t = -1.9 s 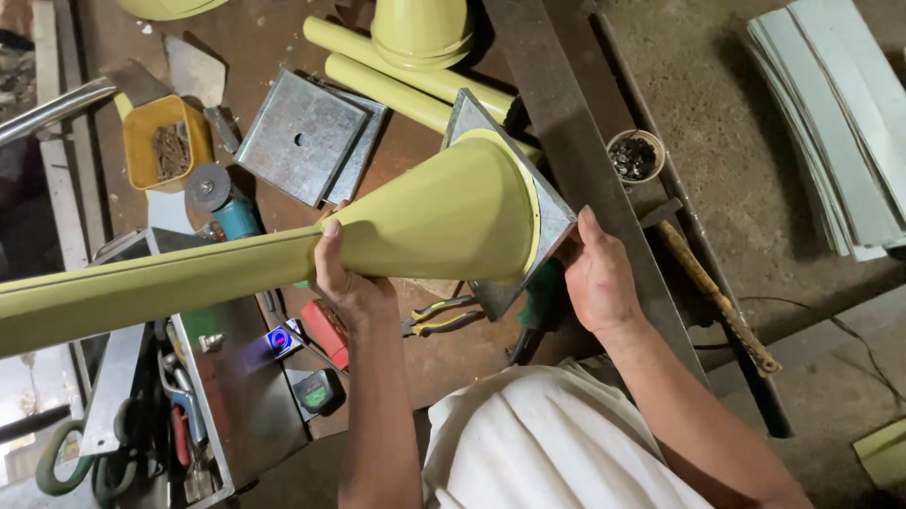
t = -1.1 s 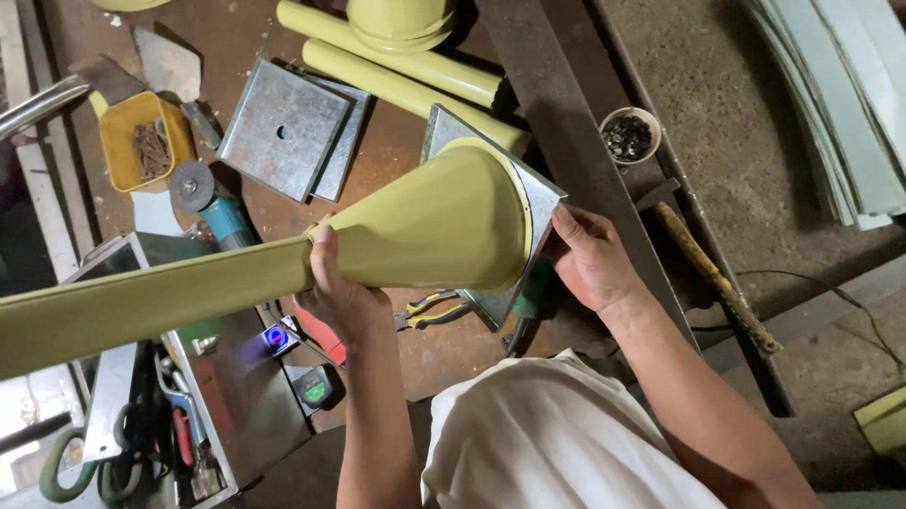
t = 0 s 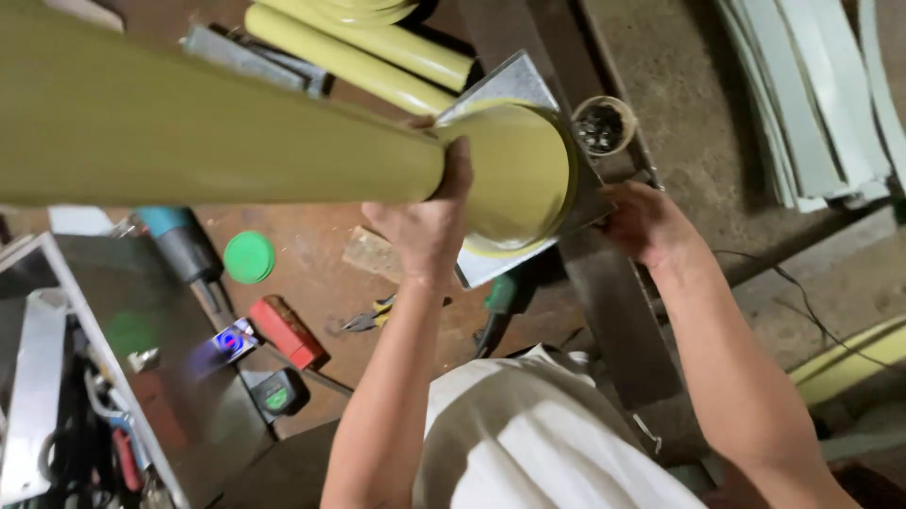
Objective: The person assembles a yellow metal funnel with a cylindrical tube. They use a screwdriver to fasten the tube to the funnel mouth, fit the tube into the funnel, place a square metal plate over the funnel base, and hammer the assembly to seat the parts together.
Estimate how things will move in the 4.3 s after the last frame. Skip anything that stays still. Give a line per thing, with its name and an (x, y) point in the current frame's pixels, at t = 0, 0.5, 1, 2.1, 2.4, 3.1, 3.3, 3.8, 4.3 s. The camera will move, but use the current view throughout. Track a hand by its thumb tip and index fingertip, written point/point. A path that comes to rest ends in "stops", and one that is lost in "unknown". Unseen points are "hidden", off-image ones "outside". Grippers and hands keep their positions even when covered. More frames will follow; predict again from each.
yellow metal funnel with long tube: (403, 163) (548, 98) (511, 109) (571, 108) (565, 102) (562, 104) (559, 102) (539, 104) (542, 100)
square galvanized metal plate: (517, 170) (553, 161) (531, 170) (540, 165) stops
left hand: (462, 141)/(429, 124) (594, 126)/(573, 100) (557, 138)/(541, 98) (612, 136)/(588, 96) (613, 124)/(585, 96) (613, 167)/(537, 87) (608, 161)/(526, 88) (592, 174)/(522, 103) (601, 169)/(535, 106)
right hand: (605, 189)/(600, 193) (587, 221)/(600, 214) (570, 228)/(570, 223) (592, 220)/(588, 211) (579, 219)/(584, 203) (588, 217)/(587, 205) (587, 220)/(585, 211) (581, 224)/(586, 214) (580, 226)/(588, 215)

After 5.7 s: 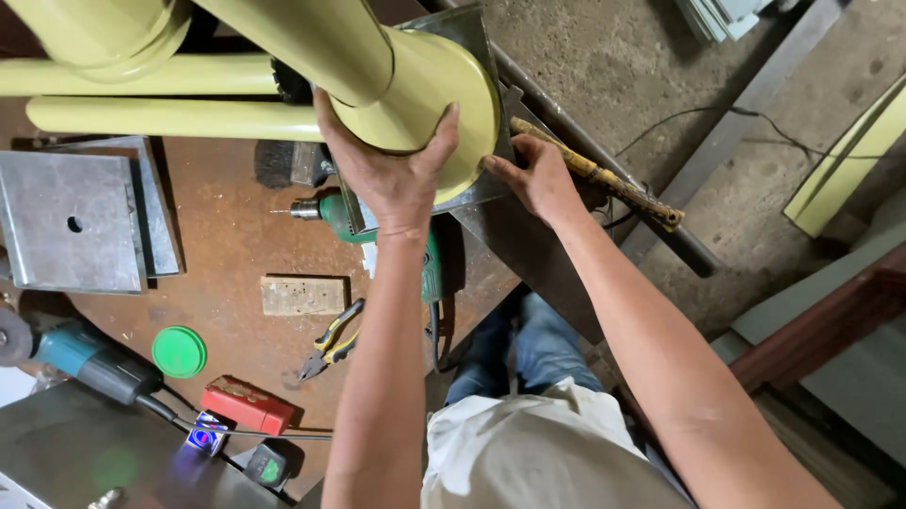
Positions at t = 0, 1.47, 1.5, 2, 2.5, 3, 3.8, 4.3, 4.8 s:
yellow metal funnel with long tube: (354, 71) (349, 70) (349, 68) (348, 75) (342, 72) (343, 77) (330, 82) (358, 84) (376, 91)
square galvanized metal plate: (418, 120) (418, 112) (418, 111) (417, 114) (415, 115) (414, 120) (407, 119) (424, 113) (460, 100)
left hand: (455, 115)/(317, 86) (458, 113)/(326, 94) (458, 111)/(327, 96) (461, 107)/(335, 93) (461, 114)/(330, 113) (459, 117)/(330, 111) (448, 118)/(331, 128) (470, 137)/(346, 131) (448, 51)/(392, 45)
right hand: (487, 164)/(497, 158) (488, 167)/(489, 151) (488, 167)/(489, 152) (487, 168)/(491, 154) (488, 167)/(492, 151) (486, 168)/(490, 153) (485, 176)/(491, 162) (415, 162)/(384, 31) (472, 165)/(403, 48)

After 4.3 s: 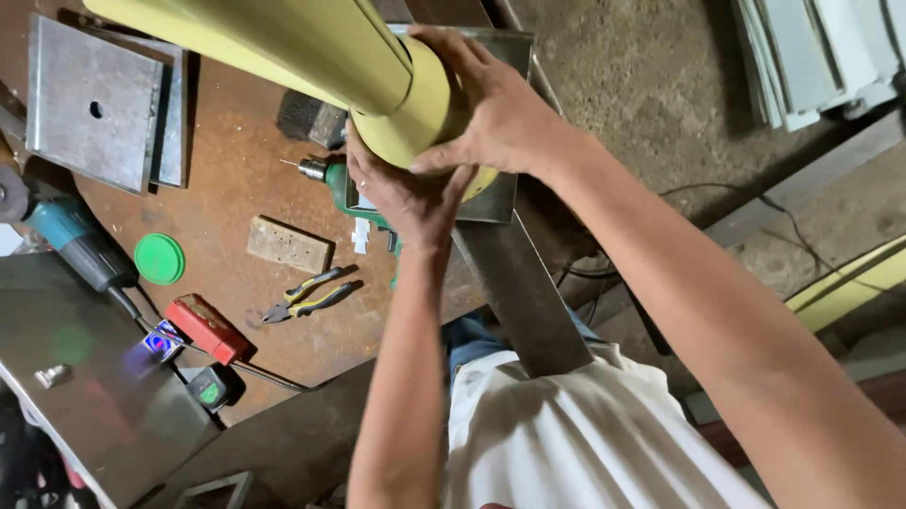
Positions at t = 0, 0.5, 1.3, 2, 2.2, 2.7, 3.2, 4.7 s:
yellow metal funnel with long tube: (375, 78) (392, 98) (387, 125) (384, 117) (394, 129) (399, 136) (396, 135) (377, 139)
square galvanized metal plate: (439, 124) (478, 128) (455, 109) (451, 137) (436, 160) (422, 180) (418, 177) (463, 147)
left hand: (481, 157)/(352, 124) (477, 83)/(418, 61) (443, 99)/(396, 85) (448, 94)/(410, 96) (452, 105)/(403, 96) (444, 100)/(365, 96) (440, 97)/(359, 90) (434, 107)/(386, 102)
right hand: (417, 174)/(416, 28) (475, 188)/(432, 50) (535, 58)/(533, 56) (553, 101)/(544, 97) (574, 134)/(579, 126) (518, 199)/(519, 199) (522, 204)/(526, 193) (534, 60)/(543, 38)

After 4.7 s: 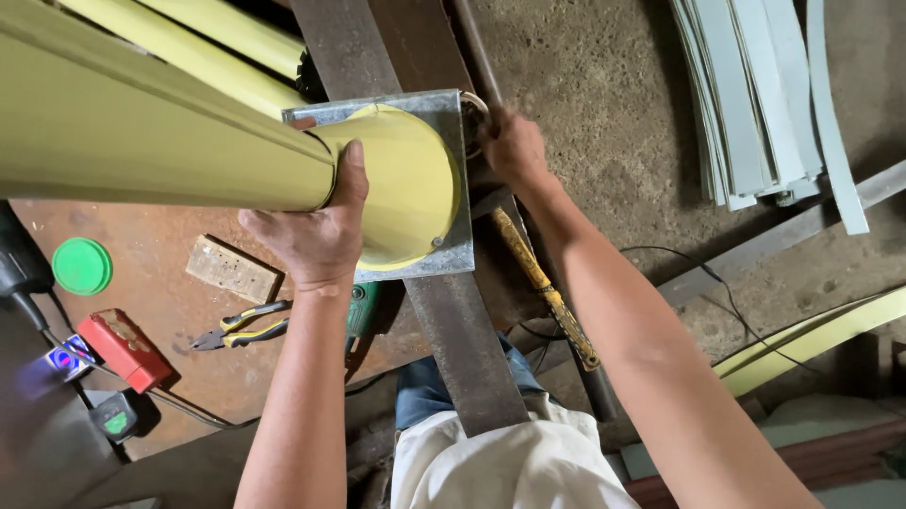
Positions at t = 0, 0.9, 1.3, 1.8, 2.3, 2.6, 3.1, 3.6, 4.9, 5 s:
yellow metal funnel with long tube: (297, 167) (293, 160) (300, 165) (300, 169) (301, 170) (302, 168) (317, 179) (318, 181) (314, 170) (308, 171)
square galvanized metal plate: (385, 188) (381, 185) (381, 187) (374, 188) (370, 191) (368, 192) (357, 207) (349, 211) (337, 210) (335, 211)
hammer with worn yellow handle: (541, 283) (541, 283) (541, 283) (541, 283) (541, 283) (541, 283) (541, 283) (541, 283) (555, 286) (527, 300)
left hand: (360, 147)/(312, 134) (354, 138)/(308, 126) (359, 140)/(311, 128) (358, 143)/(310, 131) (358, 144)/(315, 133) (355, 145)/(317, 132) (368, 153)/(323, 146) (367, 151)/(297, 141) (359, 140)/(278, 120) (354, 138)/(262, 117)
right hand: (481, 128)/(490, 110) (482, 147)/(470, 133) (490, 147)/(481, 131) (503, 154)/(503, 145) (509, 143)/(502, 135) (498, 151)/(500, 138) (466, 250)/(470, 236) (455, 260)/(463, 244) (548, 298)/(562, 302) (525, 313)/(537, 319)

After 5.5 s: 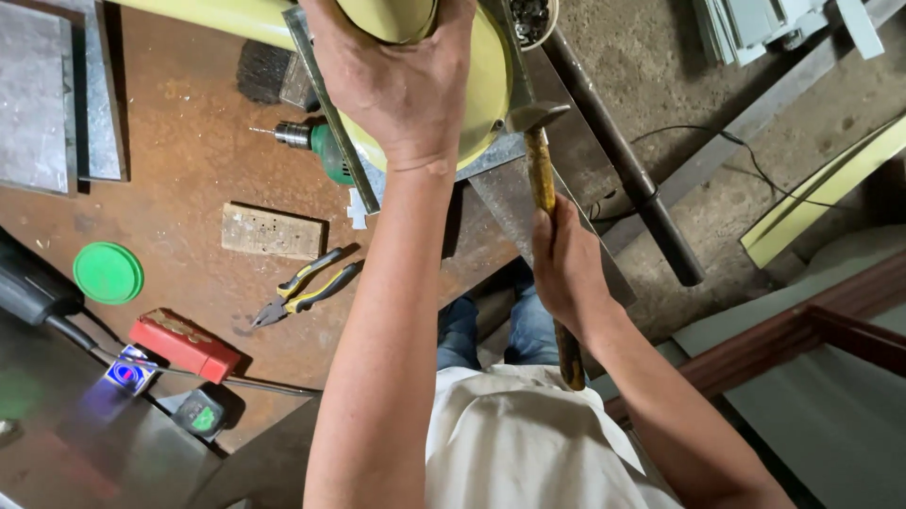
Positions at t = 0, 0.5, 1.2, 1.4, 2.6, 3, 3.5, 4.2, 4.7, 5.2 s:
yellow metal funnel with long tube: (396, 23) (397, 29) (390, 30) (391, 28) outside outside outside outside (393, 18) (406, 13)
square galvanized metal plate: (418, 88) (413, 92) (408, 96) (407, 91) (435, 50) (444, 28) (448, 23) (408, 62) (394, 86) (395, 84)
hammer with worn yellow handle: (546, 212) (534, 209) (529, 211) (562, 209) (606, 182) (606, 182) (625, 167) (655, 144) (558, 220) (581, 221)
right hand: (540, 217)/(545, 199) (531, 216)/(546, 224) (524, 218)/(539, 231) (540, 217)/(549, 231) (505, 143)/(513, 125) (531, 103)/(538, 98) (557, 117)/(537, 104) (649, 152)/(663, 150) (537, 244)/(534, 247) (540, 242)/(542, 247)

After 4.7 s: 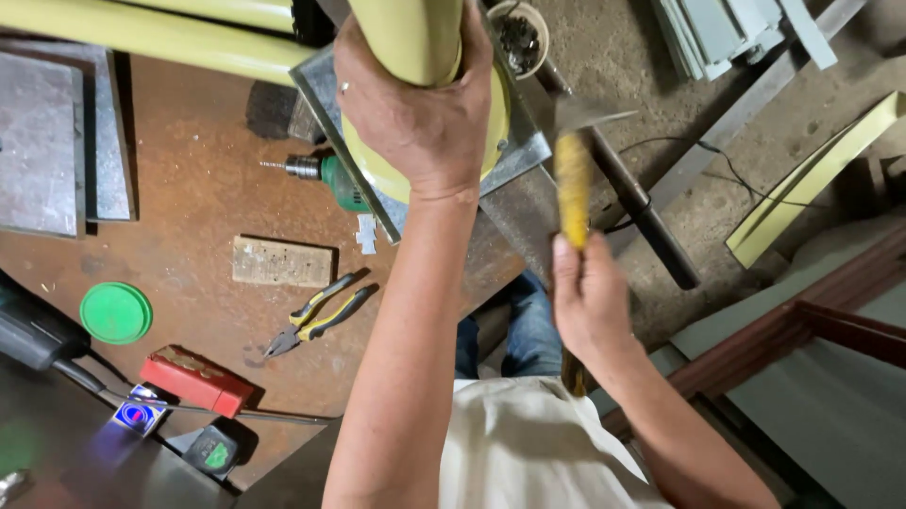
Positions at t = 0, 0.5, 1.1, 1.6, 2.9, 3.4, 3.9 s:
yellow metal funnel with long tube: (419, 54) (430, 48) (424, 47) (421, 44) (425, 43) (431, 7) (434, 15)
square galvanized metal plate: (422, 113) (422, 112) (414, 109) (409, 105) (419, 105) (465, 72) (487, 57)
hammer with worn yellow handle: (573, 226) (597, 225) (546, 235) (569, 224) (566, 229) (610, 175) hidden
left hand: outside (480, 21)/(382, 2) (471, 17)/(377, 4) (471, 12)/outside (470, 4)/(380, 1) outside outside
right hand: (556, 251)/(552, 255) (559, 248)/(560, 254) (536, 246)/(552, 251) (552, 247)/(561, 254) (551, 235)/(564, 246) (607, 191)/(618, 171) (522, 153)/(529, 127)

